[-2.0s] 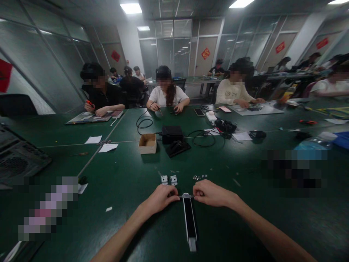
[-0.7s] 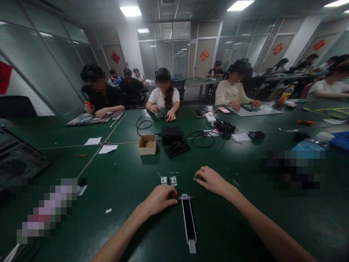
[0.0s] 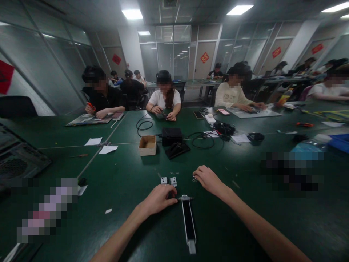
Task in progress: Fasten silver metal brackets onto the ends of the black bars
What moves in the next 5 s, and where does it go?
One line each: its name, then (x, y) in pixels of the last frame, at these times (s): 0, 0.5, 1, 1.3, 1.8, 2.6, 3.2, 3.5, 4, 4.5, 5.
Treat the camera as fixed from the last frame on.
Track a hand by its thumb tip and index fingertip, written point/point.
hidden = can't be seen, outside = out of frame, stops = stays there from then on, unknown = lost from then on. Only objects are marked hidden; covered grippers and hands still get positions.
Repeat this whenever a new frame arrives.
left hand: (177, 201)/(178, 196) (177, 201)/(177, 196) (177, 194)/(178, 189) (181, 199)/(181, 194) (173, 197)/(177, 196) (176, 201)/(178, 201) (177, 202)/(179, 200) (178, 202)/(179, 200) (179, 202)/(180, 199) (178, 202)/(180, 199) (176, 202)/(178, 197)
right hand: (196, 177)/(193, 176) (195, 179)/(194, 180) (190, 180)/(189, 181) (181, 193)/(180, 190) (185, 195)/(185, 193) (194, 200)/(194, 200) (194, 200)/(194, 200) (194, 200)/(194, 200) (194, 200)/(195, 200) (196, 200)/(195, 200) (198, 183)/(193, 179)

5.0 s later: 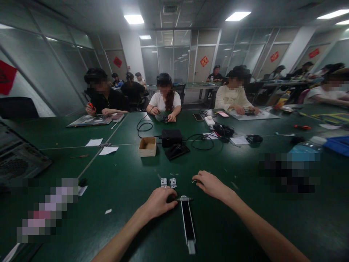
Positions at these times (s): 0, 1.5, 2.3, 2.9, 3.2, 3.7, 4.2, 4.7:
right hand: (197, 183)/(192, 180) (195, 197)/(193, 197) (193, 199)/(192, 199) (195, 199)/(194, 199) (200, 185)/(197, 183) (203, 180)/(198, 178) (195, 180)/(194, 178) (195, 180)/(196, 181)

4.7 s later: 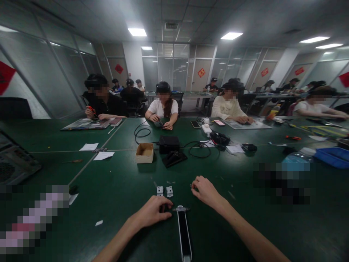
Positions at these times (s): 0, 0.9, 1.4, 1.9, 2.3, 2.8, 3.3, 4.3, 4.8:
silver metal bracket: (160, 191) (160, 191) (160, 191) (160, 191) (160, 191) (160, 191) (161, 193) (165, 211) (167, 212)
silver metal bracket: (170, 191) (170, 191) (170, 191) (170, 191) (170, 191) (170, 191) (169, 192) (197, 208) (195, 212)
left hand: (171, 216)/(173, 207) (175, 212)/(176, 213) (168, 209)/(168, 210) (172, 211)/(173, 212) (175, 211)/(175, 212) (173, 208)/(175, 200) (162, 199)/(164, 190) (168, 220)/(169, 210) (171, 219)/(173, 210)
right hand: (193, 189)/(193, 190) (178, 207)/(176, 206) (195, 208)/(193, 209) (192, 210)/(191, 212) (191, 210)/(190, 212) (193, 210)/(193, 210) (168, 201)/(166, 188) (198, 216)/(194, 204) (195, 220)/(191, 208)

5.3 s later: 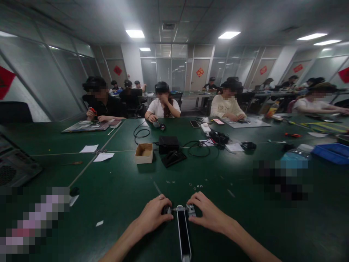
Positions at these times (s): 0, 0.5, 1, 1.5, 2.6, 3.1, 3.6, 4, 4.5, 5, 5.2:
silver metal bracket: (168, 210) (169, 211) (170, 210) (169, 213) (170, 216) stops
right hand: (192, 220)/(187, 208) (190, 219)/(186, 207) (190, 219)/(185, 206) (198, 197)/(195, 192) (189, 208)/(186, 210) (188, 209)/(187, 211) (189, 207)/(187, 209) (189, 207)/(189, 208) (189, 208)/(190, 209) (191, 208)/(190, 208) (196, 205)/(192, 203)

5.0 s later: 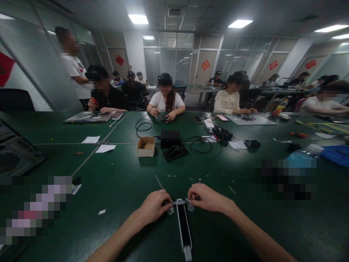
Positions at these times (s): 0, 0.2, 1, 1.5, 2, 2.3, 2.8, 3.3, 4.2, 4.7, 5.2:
right hand: (192, 201)/(190, 202) (197, 199)/(193, 197) (198, 195)/(196, 195) (190, 201)/(188, 202) (189, 201)/(187, 202) (190, 201)/(188, 201) (191, 204)/(187, 203) (190, 203)/(188, 202) (190, 202)/(188, 205) (189, 205)/(186, 205) (193, 180)/(190, 180)

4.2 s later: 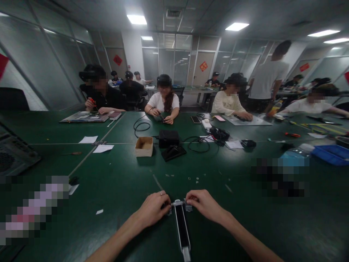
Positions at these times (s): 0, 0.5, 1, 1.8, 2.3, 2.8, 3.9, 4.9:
left hand: (169, 206)/(170, 206) (170, 206)/(171, 206) (167, 202)/(168, 202) (170, 198)/(170, 198) (168, 205)/(170, 205) (169, 206)/(172, 207) stops
right hand: (187, 201)/(185, 203) (187, 203)/(184, 204) (190, 179)/(187, 179) (171, 196)/(171, 195) (186, 193)/(185, 194) (191, 206)/(190, 205) (187, 204)/(187, 205) (187, 206)/(186, 206)

